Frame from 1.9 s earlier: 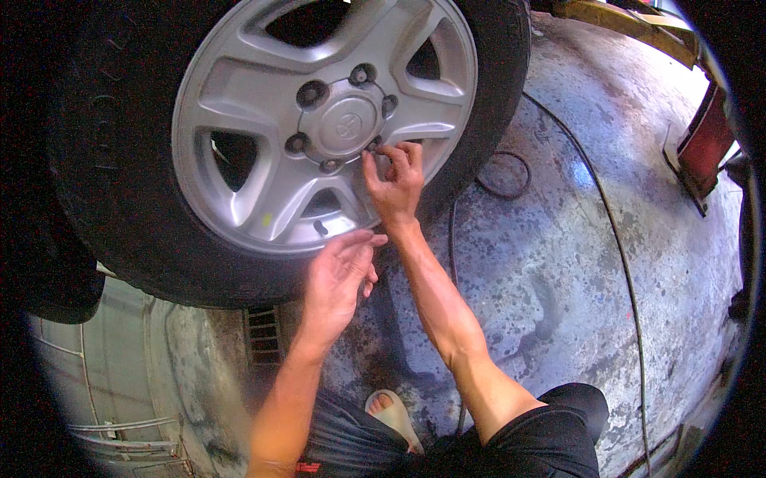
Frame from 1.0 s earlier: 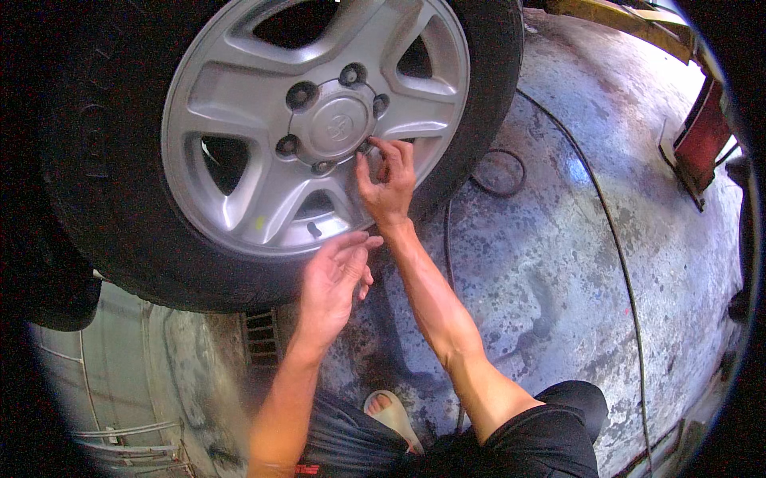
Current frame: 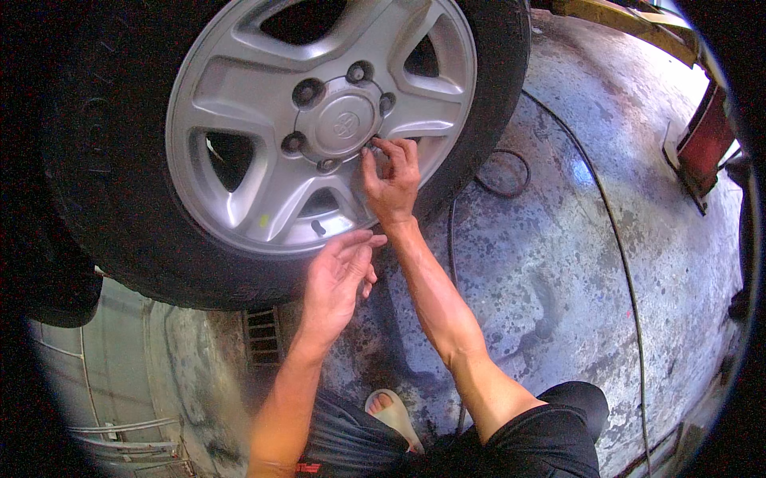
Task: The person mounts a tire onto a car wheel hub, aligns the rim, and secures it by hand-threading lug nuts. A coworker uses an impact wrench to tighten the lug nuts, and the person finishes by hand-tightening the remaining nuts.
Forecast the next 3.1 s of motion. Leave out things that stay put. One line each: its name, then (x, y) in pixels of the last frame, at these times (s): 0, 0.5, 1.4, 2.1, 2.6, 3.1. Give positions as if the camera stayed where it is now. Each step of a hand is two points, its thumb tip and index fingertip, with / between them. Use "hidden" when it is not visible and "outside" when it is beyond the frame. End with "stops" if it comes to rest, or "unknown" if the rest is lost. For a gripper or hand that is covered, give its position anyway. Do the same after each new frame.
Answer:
left hand: (365, 245)/(371, 234) (366, 248)/(370, 234) (398, 269)/(401, 252) (399, 269)/(402, 252) (404, 271)/(405, 253) (426, 284)/(429, 268)

